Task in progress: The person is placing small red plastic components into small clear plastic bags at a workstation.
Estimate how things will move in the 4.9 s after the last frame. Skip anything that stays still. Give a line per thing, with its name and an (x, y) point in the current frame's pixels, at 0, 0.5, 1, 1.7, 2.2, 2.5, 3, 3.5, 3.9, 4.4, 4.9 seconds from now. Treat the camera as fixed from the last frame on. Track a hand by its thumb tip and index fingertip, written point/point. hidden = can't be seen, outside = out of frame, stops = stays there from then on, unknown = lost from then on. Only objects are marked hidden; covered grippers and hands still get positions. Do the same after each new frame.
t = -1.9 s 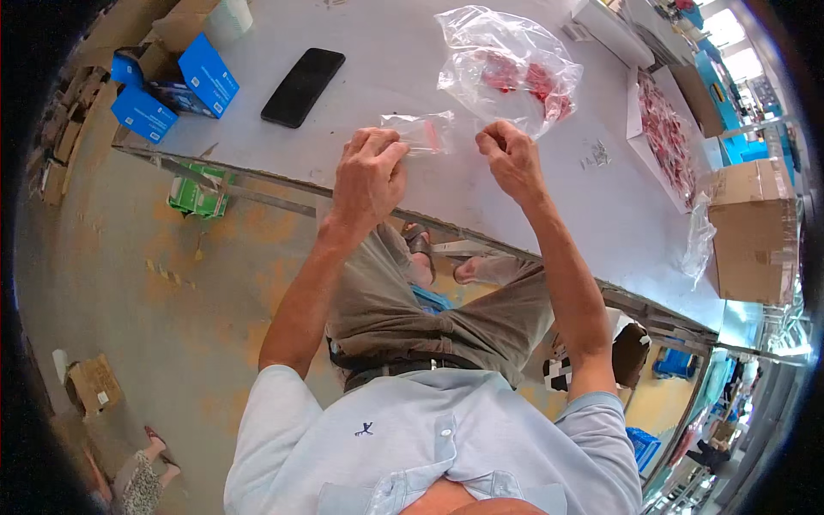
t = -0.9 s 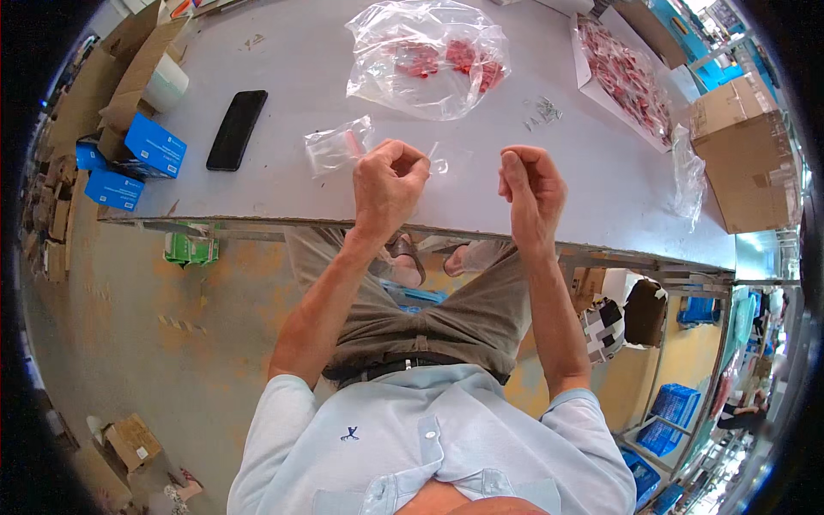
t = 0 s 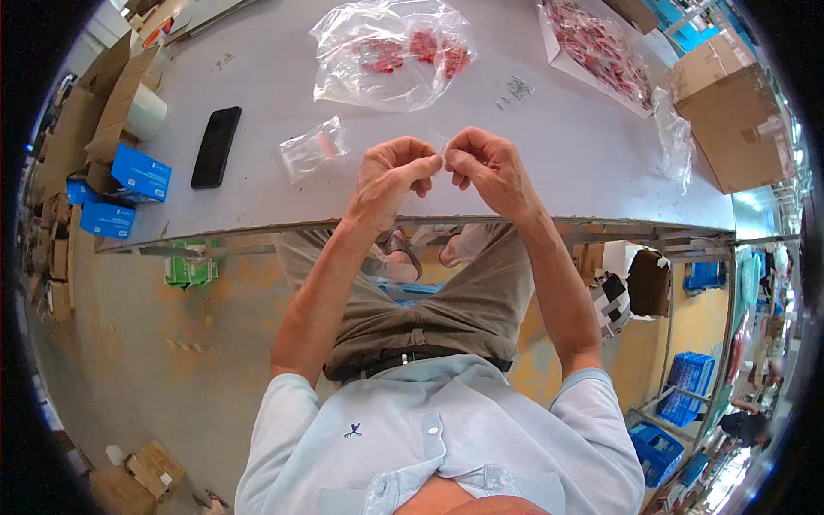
small clear zip bag: (440, 149) (433, 152) (450, 163) (456, 147) (473, 150) (473, 144) (464, 128) (402, 122) (453, 128) (440, 131) (444, 120)
left hand: (438, 158)/(437, 163) (432, 153)/(426, 156) (449, 156)/(443, 159) (433, 148)/(436, 146) (464, 164)/(475, 157) (461, 159)/(468, 148) (451, 143)/(450, 138) (398, 147)/(395, 142) (430, 152)/(431, 145) (420, 143)/(420, 136) (432, 127)/(432, 121)
right hand: (452, 153)/(446, 158) (449, 150)/(443, 159) (466, 167)/(459, 166) (480, 160)/(481, 158) (482, 152)/(482, 159) (479, 149)/(482, 152) (472, 129)/(475, 135) (425, 121)/(414, 125) (462, 134)/(454, 130) (509, 132)/(509, 130) (488, 108)/(491, 109)

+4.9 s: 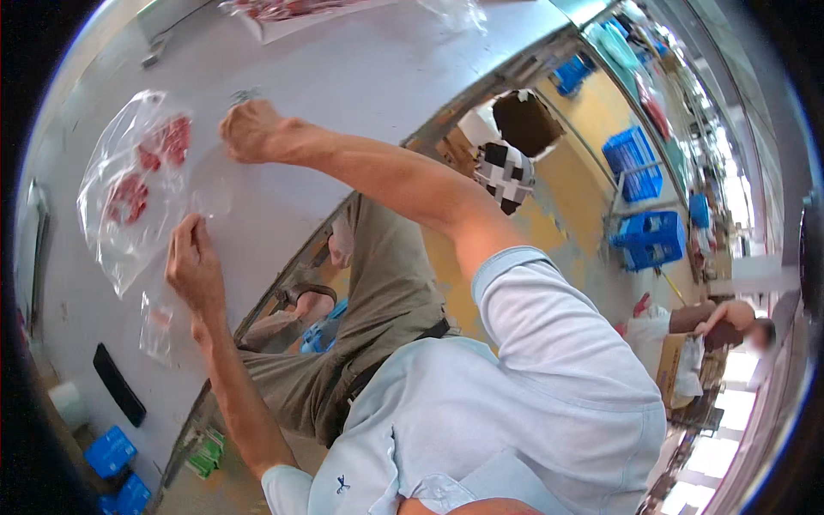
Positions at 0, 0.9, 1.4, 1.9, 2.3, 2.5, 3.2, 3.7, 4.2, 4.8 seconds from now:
left hand: (202, 223)/(199, 217) (218, 234)/(214, 221) (209, 226)/(203, 221) (212, 228)/(208, 223) (215, 229)/(211, 221) (218, 227)/(215, 222) (214, 230)/(210, 221) (198, 229)/(198, 222) (193, 226)/(193, 219) (204, 227)/(199, 222)
right hand: (238, 144)/(242, 140) (214, 203)/(216, 193) (255, 121)/(249, 114) (236, 143)/(240, 139) (209, 201)/(211, 196) (204, 204)/(207, 198) (212, 205)/(210, 188) (212, 161)/(214, 171) (225, 179)/(222, 180) (150, 186)/(140, 189)

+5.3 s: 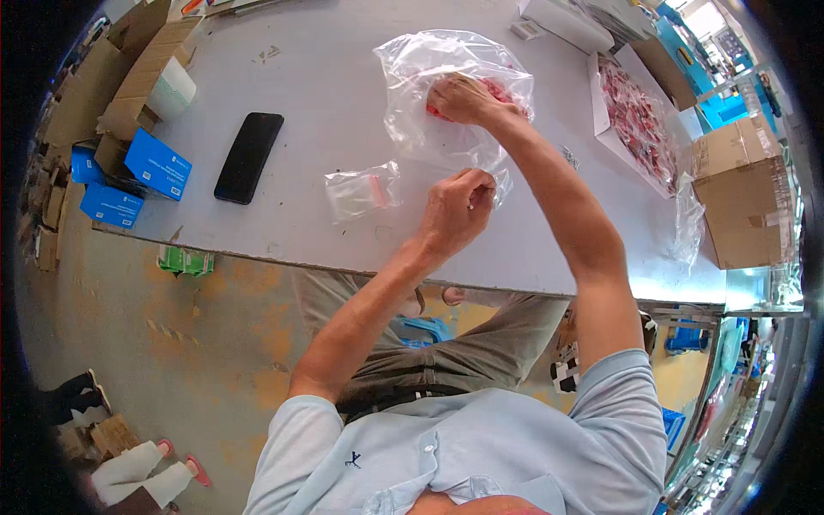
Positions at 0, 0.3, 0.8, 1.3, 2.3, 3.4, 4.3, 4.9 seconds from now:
small clear zip bag: (498, 188) (496, 191) (499, 197) (511, 219) (480, 192) (485, 190) (493, 221) (479, 210)
large clear bag of red parts: (456, 94) (460, 109) (457, 100) (450, 111) stops
small red plastic piece: hidden hidden hidden hidden (481, 193) hidden (485, 226) hidden
small red plastic piece: hidden hidden hidden hidden hidden (500, 173) (486, 227) hidden
left hand: (486, 190)/(489, 186) (481, 186)/(485, 182) (484, 195)/(487, 192) (495, 223)/(501, 221) (475, 209)/(477, 204) stops
right hand: (428, 103)/(436, 98) (462, 134)/(456, 135) (436, 120)/(440, 122) (486, 127)/(476, 120) (484, 191)/(492, 185) (505, 174)/(501, 168) (501, 205)/(496, 202) (491, 208)/(490, 205)

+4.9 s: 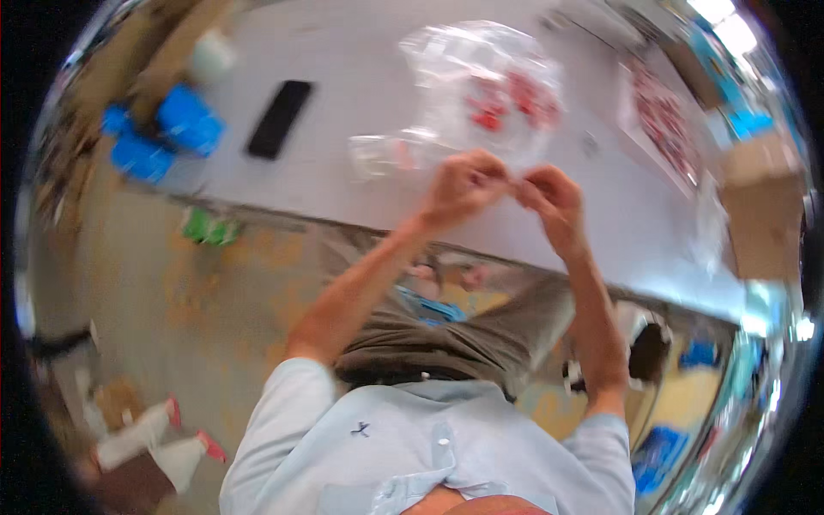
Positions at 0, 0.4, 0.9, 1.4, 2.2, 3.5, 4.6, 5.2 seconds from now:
small clear zip bag: (511, 188) (526, 189) (543, 201) (519, 213) (522, 207) (542, 218) hidden hidden
pack of small zip bags: (389, 154) (389, 154) (389, 154) (389, 154) (389, 154) (389, 154) (389, 154) (404, 172)
small red plastic piece: hidden hidden hidden (516, 216) (512, 208) (536, 220) hidden hidden
small red plastic piece: hidden hidden hidden (518, 215) (515, 206) (541, 219) hidden hidden
left hand: (509, 186)/(509, 182) (522, 190)/(518, 187) (530, 206)/(531, 201) (509, 199)/(510, 195) (512, 198)/(513, 193) (512, 205)/(513, 197) (404, 204)/(401, 194) (394, 209)/(394, 197)
right hand: (523, 186)/(522, 184) (534, 189)/(534, 190) (548, 205)/(549, 205) (535, 213)/(531, 207) (534, 205)/(536, 189) (558, 213)/(554, 209) (472, 189)/(462, 176) (426, 175)/(432, 173)

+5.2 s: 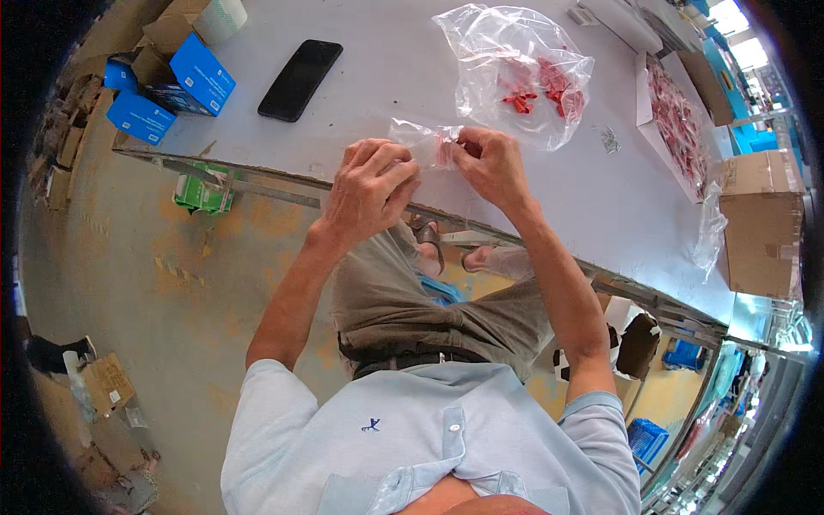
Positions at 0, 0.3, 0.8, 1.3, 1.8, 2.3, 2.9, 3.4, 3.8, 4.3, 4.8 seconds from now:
small clear zip bag: hidden hidden hidden (493, 147) (518, 172) (515, 166) (534, 184) (538, 179) (533, 180) (537, 180) (548, 187)
left hand: (413, 181)/(413, 169) (414, 179)/(415, 166) (413, 178)/(416, 163) (408, 171)/(410, 151) (508, 182)/(504, 171) (496, 177)/(491, 176) (523, 199)/(515, 197) (528, 192)/(523, 192) (528, 195)/(523, 194) (527, 189)/(524, 187) (535, 193)/(539, 189)
right hand: (447, 147)/(451, 146) (439, 151)/(449, 149) (440, 152)/(450, 149) (500, 147)/(496, 148) (527, 179)/(515, 178) (575, 202)/(575, 196) (537, 193)/(528, 197) (535, 188)/(526, 194) (539, 194)/(530, 192) (540, 194)/(538, 194) (556, 193)/(549, 200)

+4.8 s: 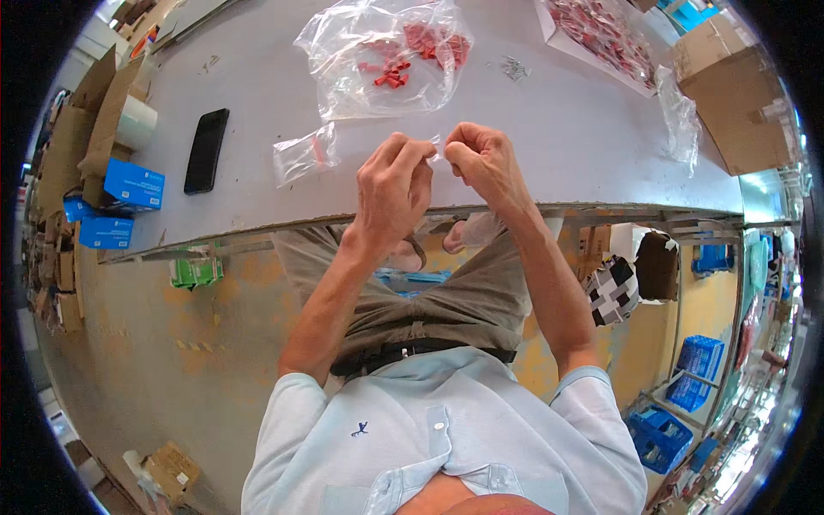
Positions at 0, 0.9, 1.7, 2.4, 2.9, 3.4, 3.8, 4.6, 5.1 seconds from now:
small clear zip bag: (435, 147) (459, 121) (458, 124) (447, 120) (450, 120) (443, 123) (441, 118) (450, 115) (439, 143)
small metal screw: hidden hidden hidden (481, 102) (454, 124) hidden hidden hidden hidden
left hand: (422, 159)/(423, 153) (443, 136)/(443, 128) (446, 137)/(447, 131) (442, 137)/(443, 129) (444, 142)/(446, 133) (438, 134)/(438, 128) (437, 133)/(437, 125) (447, 138)/(449, 133) (427, 155)/(430, 147)
right hand: (449, 149)/(448, 158) (528, 76)/(525, 71) (505, 73)/(504, 71) (490, 98)/(483, 102) (456, 121)/(463, 116) (475, 108)/(474, 109) (497, 62)/(490, 57) (457, 116)/(465, 113) (440, 74)/(436, 70)

